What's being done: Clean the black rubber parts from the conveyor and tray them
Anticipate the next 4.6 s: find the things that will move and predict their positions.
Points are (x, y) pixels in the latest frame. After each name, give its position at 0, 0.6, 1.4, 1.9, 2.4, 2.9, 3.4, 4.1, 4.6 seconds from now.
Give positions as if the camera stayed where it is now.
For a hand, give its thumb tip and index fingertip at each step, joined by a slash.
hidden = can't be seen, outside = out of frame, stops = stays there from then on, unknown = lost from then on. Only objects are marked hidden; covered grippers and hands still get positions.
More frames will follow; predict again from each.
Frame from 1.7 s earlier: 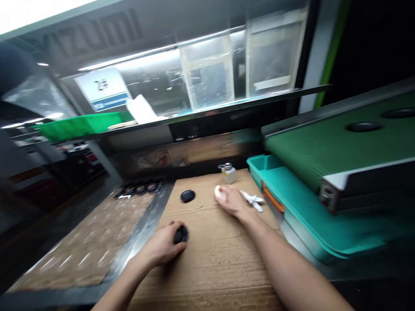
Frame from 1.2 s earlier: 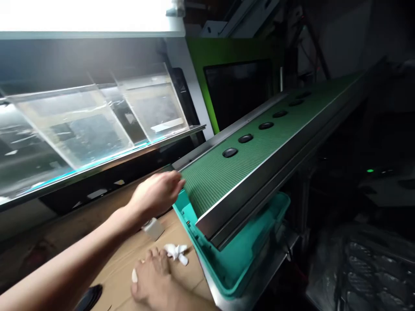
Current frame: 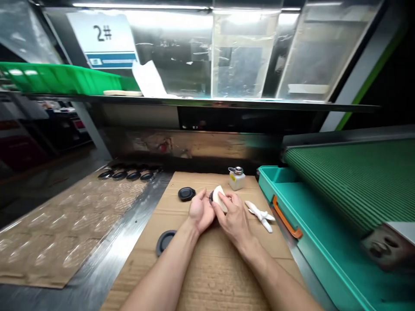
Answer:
black round rubber part: (212, 198) (216, 196) (214, 199) (218, 200) (216, 200) (217, 207) (216, 204) (215, 201) (221, 205)
white half-round sponge pad: (219, 197) (212, 203) (222, 203) (225, 207) (227, 194) (220, 196) (219, 200) (229, 202) (232, 207)
right hand: (216, 205)/(216, 194) (215, 205)/(213, 196) (222, 201)/(219, 195) (226, 202)/(223, 199) (224, 196)/(224, 190) (223, 195)/(223, 187) (223, 195)/(226, 188) (229, 195)/(228, 194) (226, 203)/(225, 203)

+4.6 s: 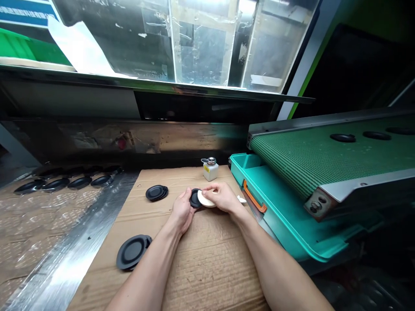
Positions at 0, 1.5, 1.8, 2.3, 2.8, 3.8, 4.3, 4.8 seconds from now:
black round rubber part: (195, 199) (197, 193) (192, 195) (183, 193) (195, 194) (193, 197) (196, 193) (191, 186)
white half-round sponge pad: (205, 199) (188, 201) (199, 188) (203, 207) stops
knotted white cloth: (242, 200) (242, 200) (242, 200) (240, 201) (196, 190) (194, 188) (205, 183) (202, 187)
left hand: (190, 189)/(198, 189) (186, 190)/(193, 186) (186, 190)/(193, 187) (174, 189)/(185, 183) (188, 187)/(194, 183) (192, 188)/(198, 186) (192, 186)/(198, 182) (187, 186)/(195, 182)
right hand: (200, 196)/(199, 196) (195, 191)/(196, 187) (201, 187)/(200, 183) (210, 187)/(212, 193) (201, 190)/(199, 190) (197, 189)/(196, 190) (202, 187)/(202, 190) (191, 196)/(190, 200)

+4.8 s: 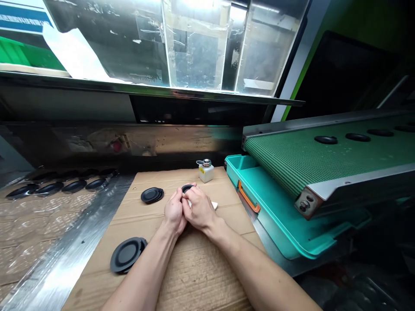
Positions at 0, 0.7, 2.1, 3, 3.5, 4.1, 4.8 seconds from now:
black round rubber part: (187, 188) (189, 195) (184, 194) (181, 192) (186, 190) (197, 195) (193, 194)
white half-round sponge pad: (214, 206) hidden (189, 190) (199, 187) hidden hidden (204, 200)
knotted white cloth: (196, 188) (193, 193) (229, 198) stops
left hand: (183, 188)/(191, 183) (186, 189)/(193, 188) (179, 190)/(187, 188) (173, 187)/(183, 183) (181, 185)/(188, 180) (209, 204)/(186, 174) (199, 192)/(196, 188)
right hand: (187, 198)/(186, 201) (193, 196)/(193, 200) (187, 204)/(183, 198) (199, 190)/(198, 188) (194, 200)/(196, 198) (199, 201)/(197, 191) (197, 202)/(196, 198)

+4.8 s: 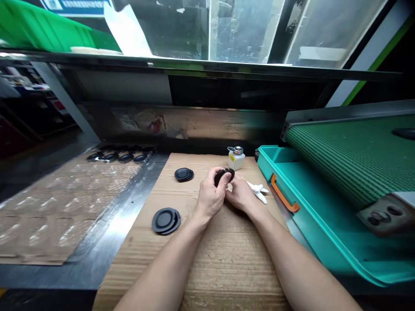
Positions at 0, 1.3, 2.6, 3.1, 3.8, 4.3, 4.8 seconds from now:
black round rubber part: (224, 177) (185, 171) hidden outside outside outside outside
small stack of black rubber parts: (184, 175) (189, 176) hidden outside outside outside outside
orange air blow gun: hidden hidden (407, 300) outside outside outside outside
left hand: (230, 176)/(226, 172) (194, 179)/(188, 165) unknown
right hand: (223, 187)/(222, 183) (223, 186)/(224, 185) (397, 303)/(387, 292) outside outside outside outside

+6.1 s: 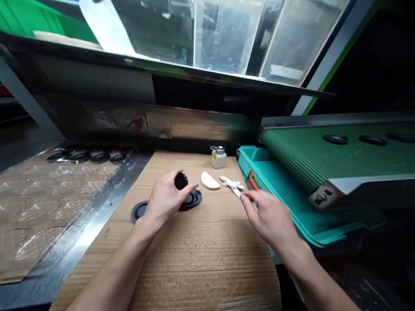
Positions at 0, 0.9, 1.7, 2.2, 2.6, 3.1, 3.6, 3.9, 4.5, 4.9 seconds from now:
black round rubber part: (181, 181) (186, 173) (189, 178) (198, 180) stops
knotted white cloth: (233, 185) (201, 183) (207, 188) (207, 177) (206, 183) (206, 178) stops
left hand: (197, 184)/(186, 172) (195, 172)/(193, 169) (196, 179)/(196, 178) (201, 184)/(205, 179) unknown
right hand: (242, 197)/(241, 197) (195, 172)/(196, 173) (198, 173)/(200, 176) (203, 174)/(203, 176) (203, 175)/(201, 177) (203, 178)/(202, 181) (204, 178)/(207, 186) stops

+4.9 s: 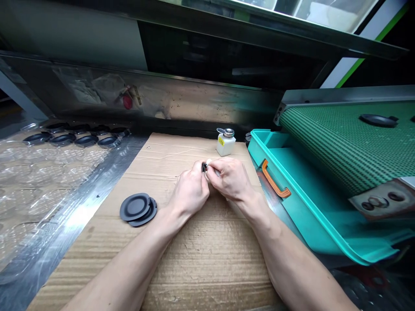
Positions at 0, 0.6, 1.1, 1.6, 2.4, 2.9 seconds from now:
black round rubber part: (204, 167) (195, 170) (194, 171) (186, 190) (13, 143) hidden
small stack of black rubber parts: (193, 195) (193, 195) (193, 195) (204, 194) (4, 141) hidden
knotted white cloth: (209, 164) (238, 179) stops
left hand: (205, 174)/(209, 163) (198, 166)/(197, 166) (197, 168)/(199, 157) (187, 185)/(188, 179) (50, 153)/(34, 139) unknown
right hand: (211, 168)/(216, 177) (233, 158)/(231, 161) (232, 158)/(231, 156) (216, 165)/(215, 169) (194, 192)/(197, 197) (192, 190)/(192, 192)

